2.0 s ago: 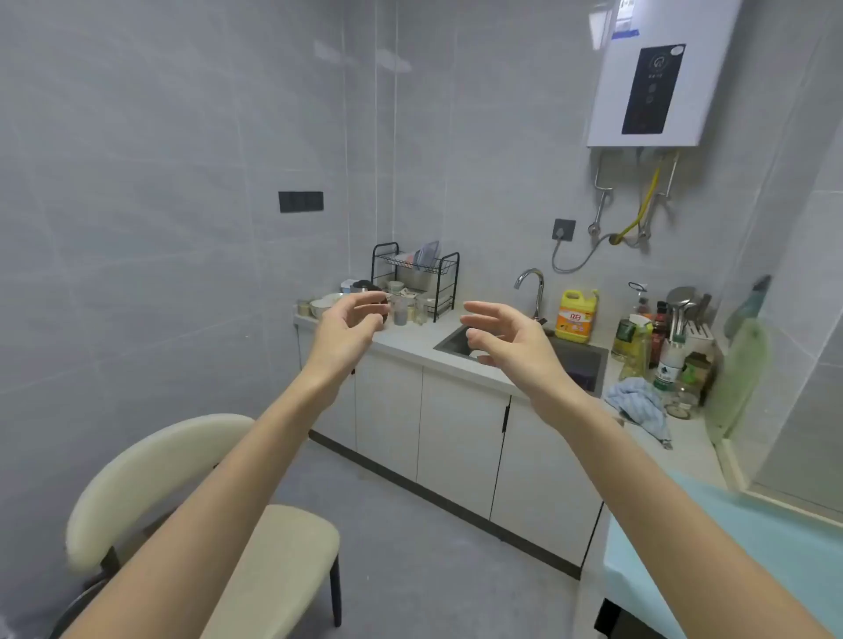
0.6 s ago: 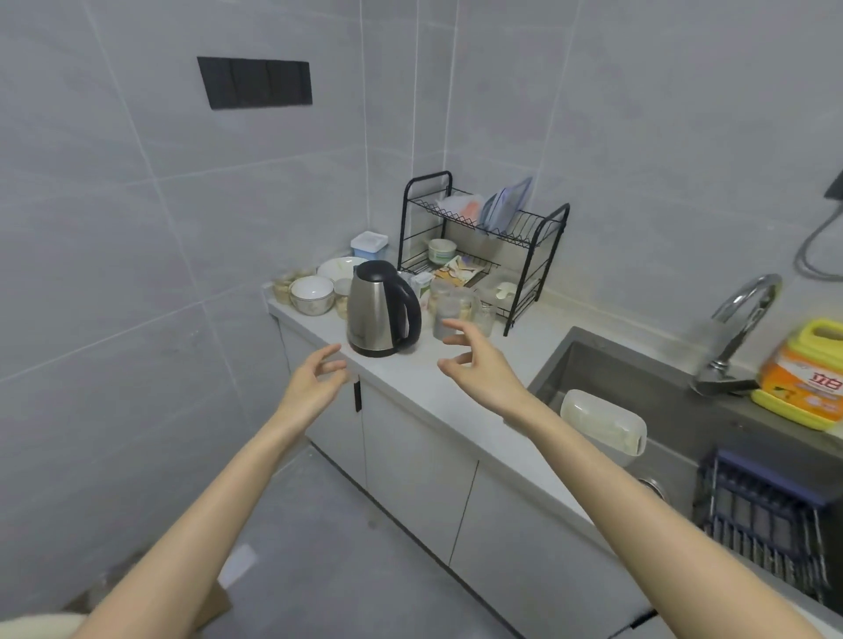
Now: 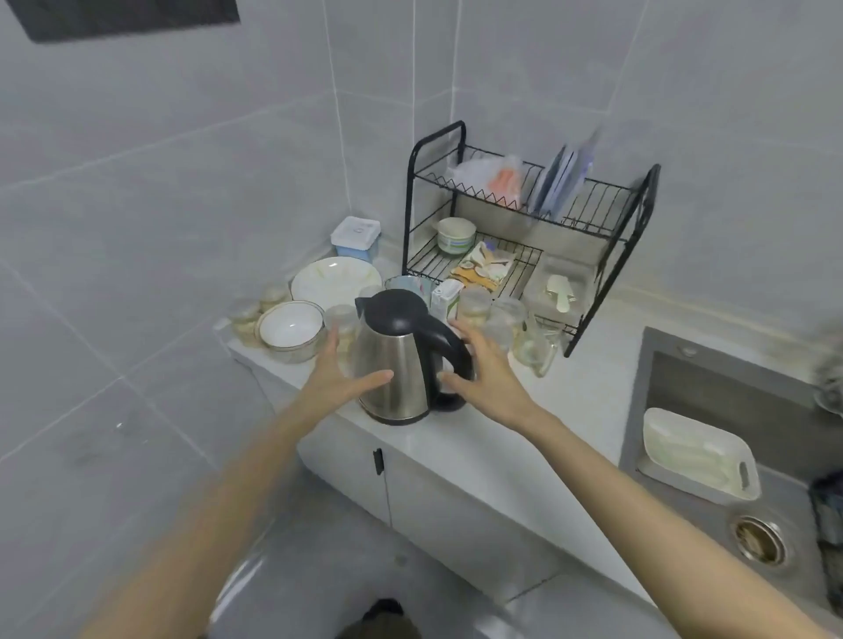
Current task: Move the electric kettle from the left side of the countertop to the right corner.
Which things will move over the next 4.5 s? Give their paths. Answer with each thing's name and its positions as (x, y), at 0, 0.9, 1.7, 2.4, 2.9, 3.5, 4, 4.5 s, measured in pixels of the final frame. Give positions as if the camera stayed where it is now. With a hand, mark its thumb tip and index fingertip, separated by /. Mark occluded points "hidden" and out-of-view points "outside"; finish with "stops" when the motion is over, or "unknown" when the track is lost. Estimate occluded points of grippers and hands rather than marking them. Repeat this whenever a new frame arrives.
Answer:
stainless steel electric kettle: (402, 358) (513, 376) hidden hidden hidden hidden hidden hidden
left hand: (396, 371)/(338, 321) (504, 371)/(519, 308) unknown
right hand: (439, 373)/(448, 321) (560, 370)/(591, 347) unknown

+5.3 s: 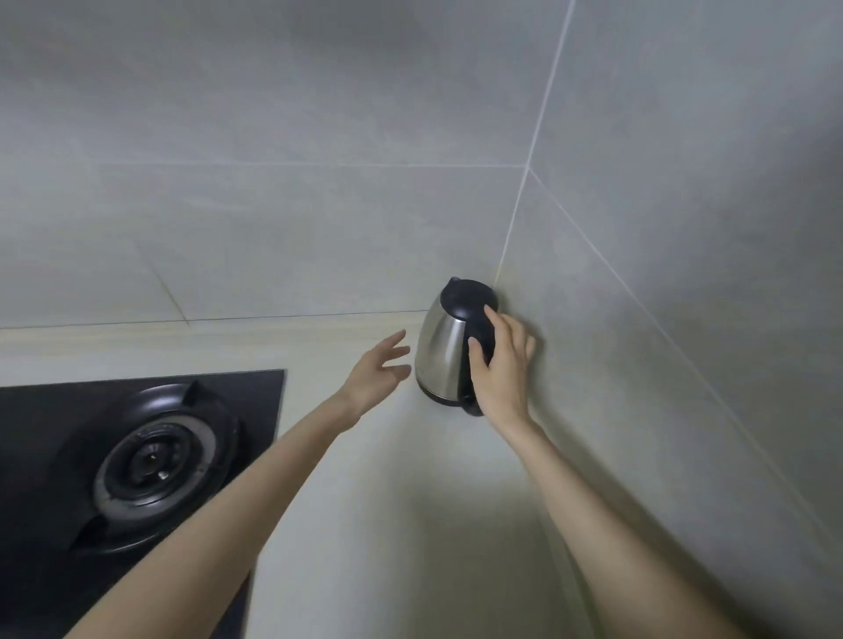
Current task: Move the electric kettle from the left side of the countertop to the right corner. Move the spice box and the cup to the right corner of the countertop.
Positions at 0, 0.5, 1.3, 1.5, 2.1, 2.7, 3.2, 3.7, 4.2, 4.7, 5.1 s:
left hand: (407, 369)/(406, 329) (21, 539)/(20, 473) unknown
right hand: (475, 341)/(488, 308) (172, 445)/(136, 411) unknown

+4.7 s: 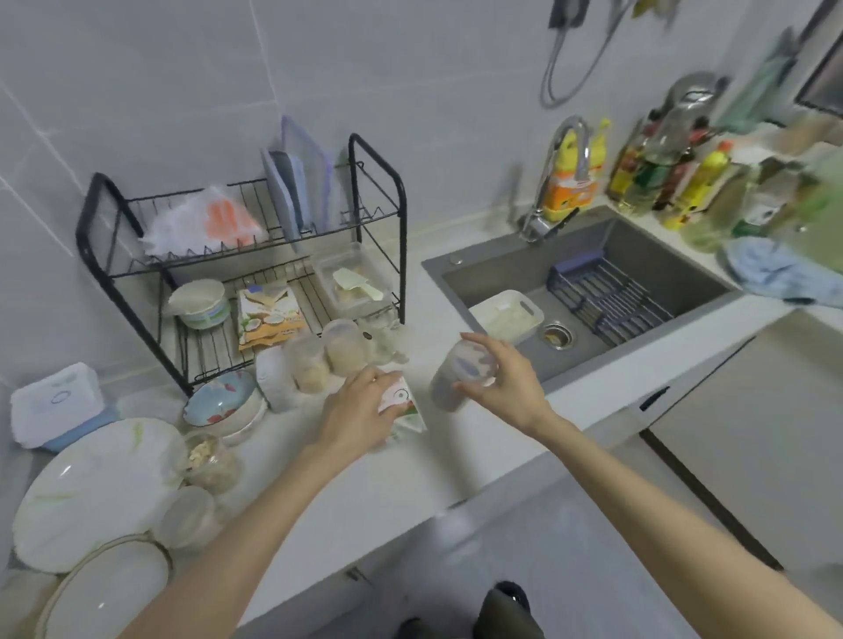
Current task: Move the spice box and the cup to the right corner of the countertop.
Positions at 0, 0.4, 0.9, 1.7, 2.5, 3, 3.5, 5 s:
small white and green carton: (400, 407) (606, 390) outside outside hidden hidden outside outside
grey translucent plastic cup: (461, 375) (659, 385) outside outside hidden hidden outside outside
left hand: (408, 397)/(401, 364) (634, 385)/(631, 352) outside outside unknown
right hand: (456, 385)/(462, 336) (690, 393)/(711, 346) outside outside unknown

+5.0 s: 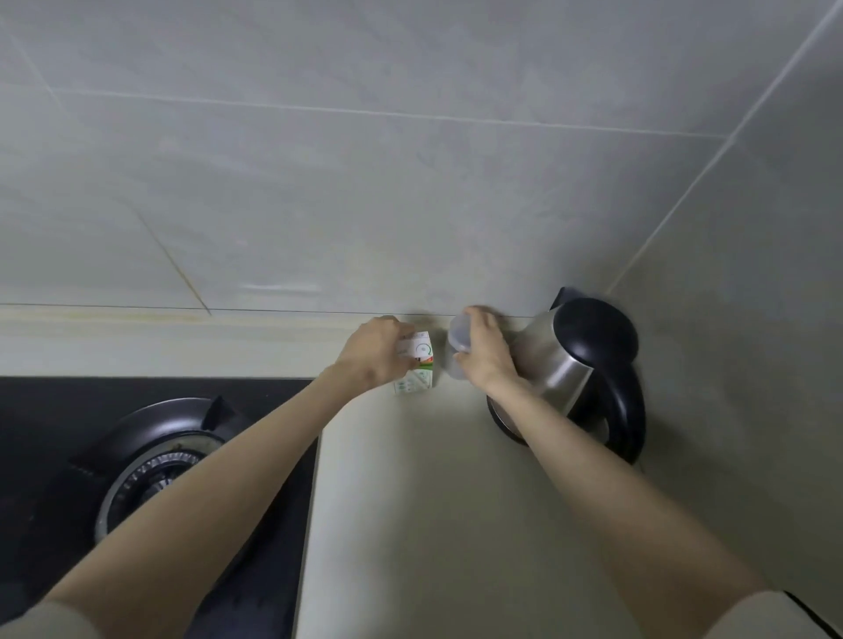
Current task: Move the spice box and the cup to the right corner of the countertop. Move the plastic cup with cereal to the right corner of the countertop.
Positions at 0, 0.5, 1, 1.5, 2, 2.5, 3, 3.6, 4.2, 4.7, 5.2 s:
small white and green carton: (415, 362) (431, 337) (427, 336) (427, 336) (427, 336) hidden hidden hidden hidden hidden hidden
grey translucent plastic cup: (458, 347) (457, 349) (456, 327) (466, 335) (466, 335) hidden hidden hidden hidden hidden hidden
left hand: (417, 360)/(412, 349) (435, 331)/(438, 313) (384, 328)/(388, 294) (83, 512)/(86, 447) unknown
right hand: (464, 351)/(468, 311) (468, 339)/(473, 308) (450, 343)/(444, 311) (229, 466)/(209, 409) unknown

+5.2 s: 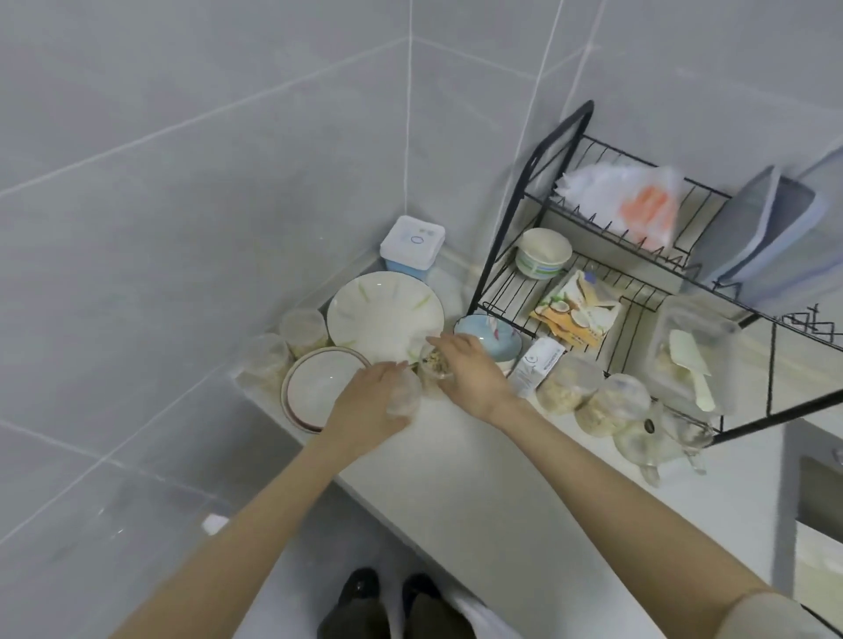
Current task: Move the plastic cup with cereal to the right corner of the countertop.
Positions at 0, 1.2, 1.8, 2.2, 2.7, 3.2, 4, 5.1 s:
clear plastic cup of cereal: (432, 361) (494, 447) (488, 444) (488, 440) (492, 442) (486, 447) (493, 456) (490, 457)
clear round plastic lid: hidden (537, 424) (553, 465) (565, 473) (565, 443) (534, 453) (536, 469) (528, 472)
left hand: (411, 413)/(404, 357) (486, 471)/(489, 402) (497, 473)/(492, 419) (499, 474)/(499, 428) (498, 481)/(496, 435) (492, 487)/(502, 426) (493, 491)/(510, 433) (488, 498)/(503, 434)
right hand: (441, 379)/(433, 334) (527, 439)/(545, 401) (572, 452)/(549, 455) (556, 484)/(582, 454) (548, 461)/(568, 418) (524, 485)/(528, 428) (519, 493)/(529, 443) (506, 498)/(522, 445)

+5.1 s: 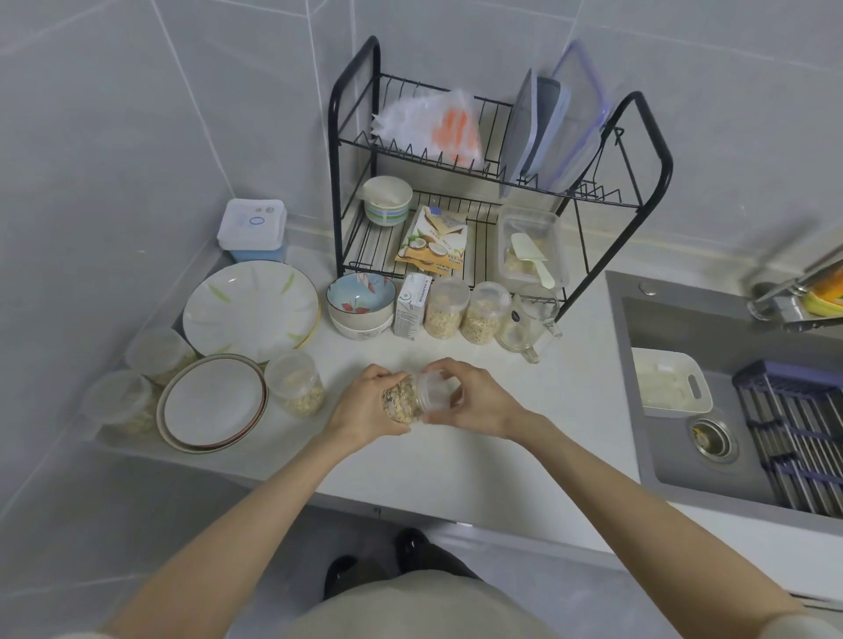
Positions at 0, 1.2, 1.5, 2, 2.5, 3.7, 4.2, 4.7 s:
clear plastic cup of cereal: (406, 399) (363, 377) (367, 377) (474, 359) (806, 537) hidden hidden hidden
clear lidded plastic cup of cereal: (295, 383) (299, 383) (307, 373) (416, 342) (709, 455) hidden hidden hidden
clear round plastic lid: (433, 393) (363, 366) (366, 367) (483, 348) (835, 529) hidden hidden hidden
left hand: (410, 431)/(406, 372) (309, 402)/(291, 345) (320, 392)/(302, 339) (425, 370)/(427, 306) (739, 501)/(764, 427) unknown
right hand: (422, 422)/(422, 373) (360, 393)/(355, 339) (362, 397)/(358, 342) (460, 373)/(488, 318) (787, 536)/outside unknown

